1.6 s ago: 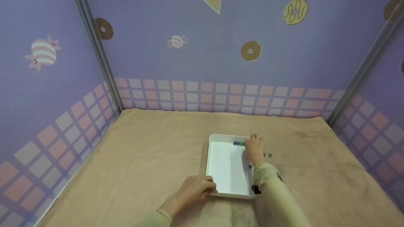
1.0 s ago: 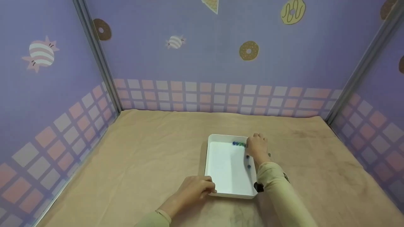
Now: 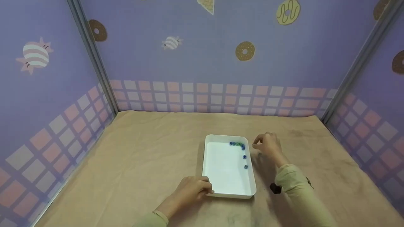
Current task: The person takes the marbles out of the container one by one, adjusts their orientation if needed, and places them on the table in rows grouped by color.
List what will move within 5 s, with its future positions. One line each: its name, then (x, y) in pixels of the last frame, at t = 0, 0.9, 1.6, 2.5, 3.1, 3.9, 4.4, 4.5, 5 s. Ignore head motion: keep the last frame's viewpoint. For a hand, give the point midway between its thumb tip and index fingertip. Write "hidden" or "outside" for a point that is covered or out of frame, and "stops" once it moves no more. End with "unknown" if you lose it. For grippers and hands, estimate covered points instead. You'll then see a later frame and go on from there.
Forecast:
green glass marble: (254, 144) (266, 144) (274, 149) (273, 154) stops
right hand: (252, 142) (264, 142) (272, 147) (271, 152) stops

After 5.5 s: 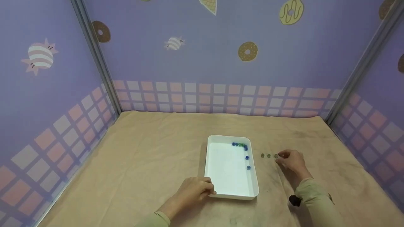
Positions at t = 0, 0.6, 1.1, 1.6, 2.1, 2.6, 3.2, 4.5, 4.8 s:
right hand: (276, 155) (275, 154) (274, 152) (272, 149) (268, 142) (254, 135) (243, 134) (242, 142) (242, 143)

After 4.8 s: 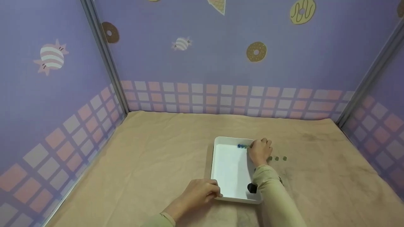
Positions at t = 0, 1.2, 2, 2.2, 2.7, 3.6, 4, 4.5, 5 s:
green glass marble: (246, 146) (251, 140) (261, 137) (263, 139) (277, 142) (295, 151) (295, 155) (292, 157) (291, 158)
right hand: (249, 145) (248, 139) (259, 135) (261, 136) (275, 140) (293, 148) (293, 153) (290, 154) (289, 156)

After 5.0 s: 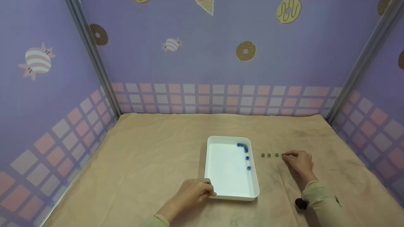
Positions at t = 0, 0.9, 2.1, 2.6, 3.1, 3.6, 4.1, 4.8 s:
right hand: (281, 152) (281, 152) (282, 152) (284, 152) (282, 147) (281, 141) (273, 135) (255, 131)

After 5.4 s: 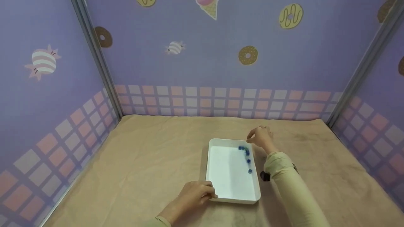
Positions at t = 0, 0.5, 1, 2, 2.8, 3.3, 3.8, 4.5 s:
green glass marble: (246, 148) hidden hidden hidden (248, 145) (255, 144) (265, 146) (278, 148)
right hand: (245, 137) (243, 143) (246, 145) (244, 147) (247, 143) (253, 141) (263, 143) (275, 146)

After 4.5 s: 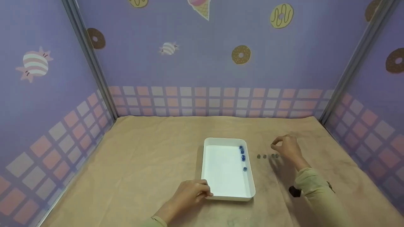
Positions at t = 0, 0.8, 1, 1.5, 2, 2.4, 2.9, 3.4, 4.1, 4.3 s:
green glass marble: (272, 146) (282, 149) (283, 149) (286, 153) (284, 155) stops
right hand: (269, 143) (278, 146) (280, 146) (282, 150) (280, 151) stops

